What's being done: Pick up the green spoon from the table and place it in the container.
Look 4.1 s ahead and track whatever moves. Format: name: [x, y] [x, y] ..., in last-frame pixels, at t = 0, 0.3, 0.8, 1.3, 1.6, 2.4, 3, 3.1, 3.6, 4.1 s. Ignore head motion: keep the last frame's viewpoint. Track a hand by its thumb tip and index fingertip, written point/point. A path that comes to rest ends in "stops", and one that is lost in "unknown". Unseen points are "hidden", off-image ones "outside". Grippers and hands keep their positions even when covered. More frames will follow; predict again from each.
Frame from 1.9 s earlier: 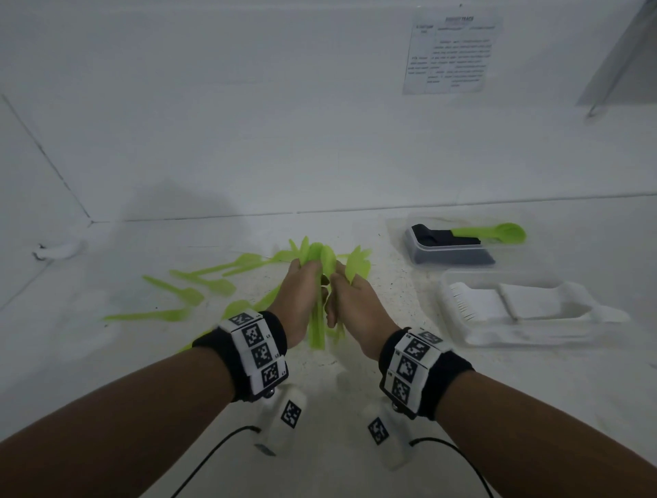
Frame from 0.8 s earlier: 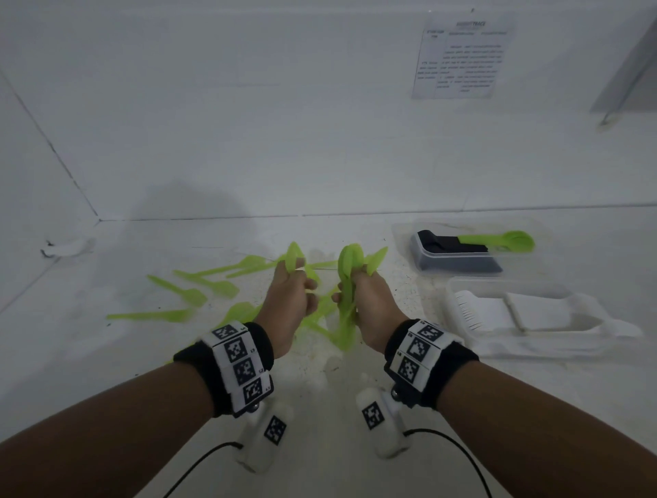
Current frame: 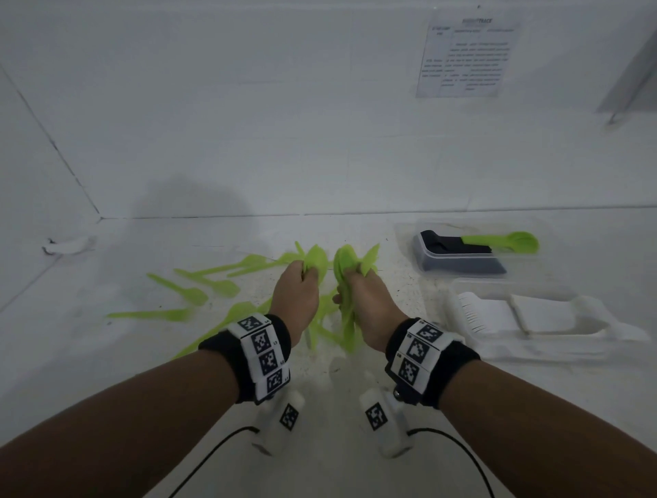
bunch of green spoons: [347, 293] [335, 294] [321, 294] [307, 300] [313, 294] [291, 299] [284, 304] [280, 308] [317, 296] [414, 280]
left hand: [314, 267]/[309, 281] [328, 266]/[334, 277] [324, 266]/[329, 273] [317, 272]/[316, 275] [315, 277]/[319, 266] [298, 267]/[308, 269] [296, 272]/[301, 271] [298, 279]/[298, 276] [318, 318]/[327, 270] [393, 289]/[408, 252]
right hand: [347, 261]/[337, 269] [332, 274]/[315, 278] [326, 273]/[307, 281] [349, 263]/[361, 260] [329, 280]/[320, 255] [318, 273]/[337, 234] [295, 282]/[291, 300] [294, 288]/[289, 310] [328, 295]/[322, 284] [444, 281]/[423, 261]

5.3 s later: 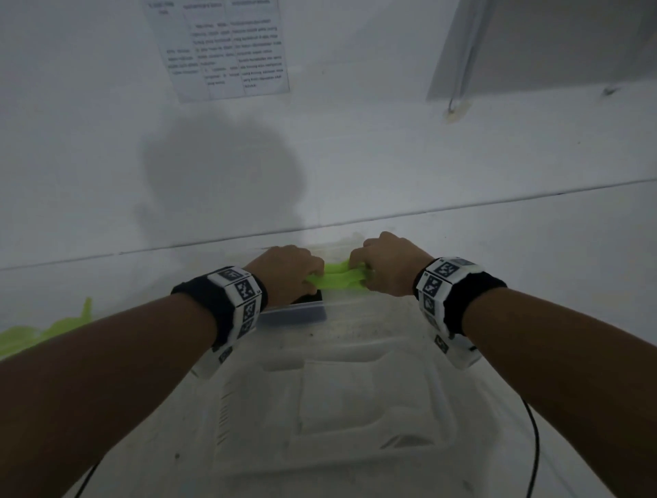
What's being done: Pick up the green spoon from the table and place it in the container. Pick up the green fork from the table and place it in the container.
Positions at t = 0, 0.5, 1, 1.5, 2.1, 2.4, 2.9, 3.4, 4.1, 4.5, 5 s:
bunch of green spoons: [339, 277] [338, 277] [326, 277] stops
bunch of green forks: hidden hidden hidden hidden [4, 421] [8, 425] [0, 423] outside outside outside outside
bunch of green forks: hidden hidden hidden hidden [125, 383] [128, 360] [110, 380] [61, 369] outside [7, 406] outside
left hand: [316, 287]/[318, 275] [314, 290]/[310, 292] [305, 273]/[304, 269] [151, 298]/[124, 255] outside/[7, 385] outside/[14, 418] [8, 446]/[4, 437] outside outside outside outside
right hand: [361, 279]/[349, 266] [366, 272]/[360, 260] [336, 273]/[344, 247] [154, 269]/[192, 240] [91, 393]/[125, 356] [115, 407]/[141, 370] [117, 412]/[132, 400] [91, 391]/[98, 396] outside [0, 432]/[40, 396] outside

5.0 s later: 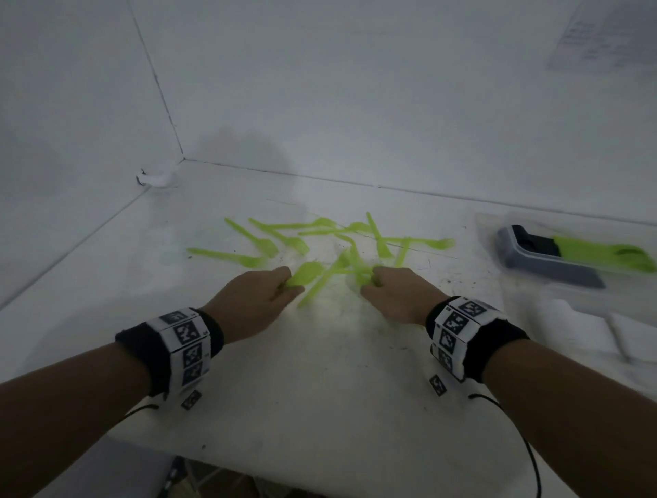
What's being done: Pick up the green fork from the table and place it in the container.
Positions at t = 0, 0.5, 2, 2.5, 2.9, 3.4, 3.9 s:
bunch of green forks: [298, 277] [348, 249] [394, 236] [389, 240] [383, 225] [338, 189] [315, 213]
bunch of green forks: [362, 272] [403, 286] [458, 214] [426, 228] [426, 229] [415, 229] [397, 213]
left hand: [303, 288]/[278, 296] [353, 259]/[337, 264] [383, 238]/[389, 236] [381, 245]/[381, 235] [380, 234]/[371, 229] [350, 191]/[346, 197] [332, 211]/[330, 221]
right hand: [364, 285]/[380, 294] [420, 289]/[417, 299] [448, 232]/[457, 234] [424, 241]/[429, 245] [423, 238]/[429, 242] [420, 240]/[432, 243] [400, 231]/[407, 207]

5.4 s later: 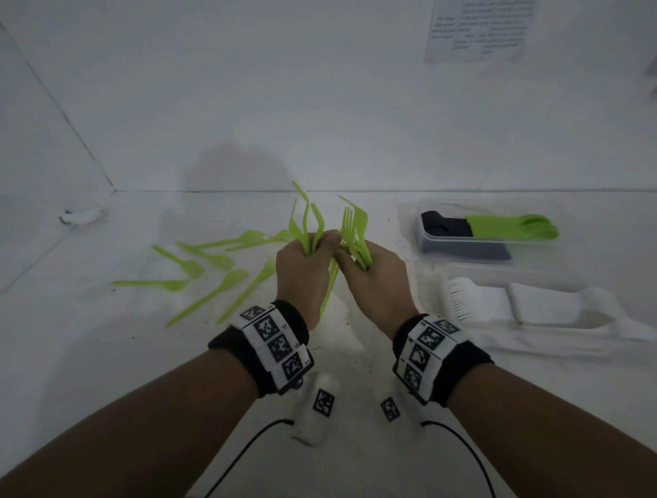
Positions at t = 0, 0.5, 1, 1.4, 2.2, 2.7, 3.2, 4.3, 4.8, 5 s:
bunch of green forks: [309, 241] [303, 227] [295, 228] [293, 227] [289, 227] [284, 231] [296, 237] [276, 248] [303, 274] [294, 278]
bunch of green forks: [358, 246] [352, 238] [364, 232] [337, 232] [337, 234] [339, 235] [346, 237] [345, 249] [331, 252] [328, 246]
left hand: [337, 237]/[342, 242] [327, 219]/[334, 228] [312, 216]/[319, 221] [307, 218]/[315, 226] [314, 218]/[313, 220] [301, 222]/[306, 227] [307, 241]/[309, 242] [287, 241]/[294, 246] [307, 256]/[330, 257] [300, 253]/[310, 254]
right hand: [339, 246]/[350, 271] [338, 245]/[353, 262] [351, 225]/[351, 245] [320, 232]/[328, 249] [314, 231]/[306, 238] [316, 231]/[317, 245] [326, 234]/[318, 246] [327, 238]/[317, 242] [311, 244]/[296, 253] [311, 242]/[297, 245]

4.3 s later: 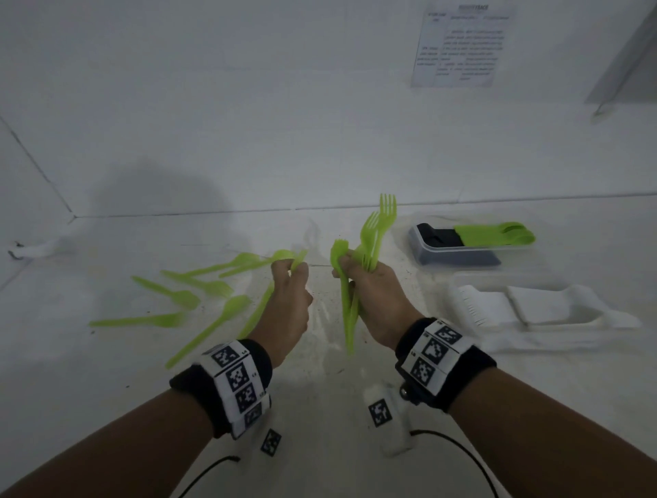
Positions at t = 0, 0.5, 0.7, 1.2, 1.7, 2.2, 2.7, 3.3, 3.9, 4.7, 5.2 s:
bunch of green forks: [292, 271] [322, 296] [311, 301] [319, 289] [292, 282] [292, 272] [282, 265] [278, 287] [291, 284] [282, 292] [270, 304]
bunch of green forks: [362, 267] [348, 271] [346, 265] [342, 253] [325, 249] [291, 267] hidden hidden hidden hidden hidden
left hand: [304, 262]/[307, 268] [324, 277]/[346, 276] [314, 274]/[324, 275] [319, 263]/[342, 266] [296, 253]/[300, 252] [296, 243]/[298, 248] [279, 233]/[278, 239] [265, 248]/[271, 254] [292, 240]/[286, 249] [294, 272]/[295, 267] [284, 288]/[287, 270]
right hand: [344, 257]/[333, 262] [327, 264]/[311, 274] [328, 262]/[312, 267] [324, 254]/[327, 263] [322, 258]/[324, 253] [302, 264]/[285, 257] [294, 270]/[282, 245] [320, 278]/[305, 260] [304, 277]/[287, 273] [294, 272]/[284, 271] [292, 283]/[280, 286]

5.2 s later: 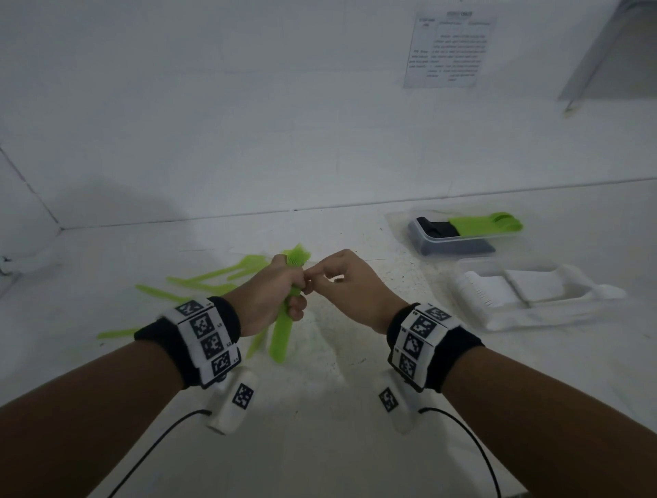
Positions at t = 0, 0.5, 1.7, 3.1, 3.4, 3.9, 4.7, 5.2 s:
bunch of green forks: [288, 301] [330, 289] [501, 220] [485, 221] [485, 221] [485, 221] hidden hidden
green plastic fork: [236, 321] [236, 321] [236, 321] [236, 321] [236, 321] [236, 321] [230, 329] [170, 332]
green plastic fork: [262, 267] [262, 267] [262, 267] [262, 267] [262, 267] [262, 267] [256, 268] [247, 276]
left hand: [303, 284]/[304, 267] [334, 306]/[337, 279] [493, 216]/[488, 212] [469, 200]/[447, 182] [415, 218]/[374, 194] [267, 313]/[227, 290] [222, 338]/[215, 340] [154, 353]/[157, 348]
right hand: [312, 278]/[302, 281] [346, 281]/[341, 275] [537, 212]/[523, 207] [495, 184]/[486, 171] [431, 200]/[416, 187] [301, 294]/[297, 271] [261, 262]/[270, 266] [257, 273]/[254, 266]

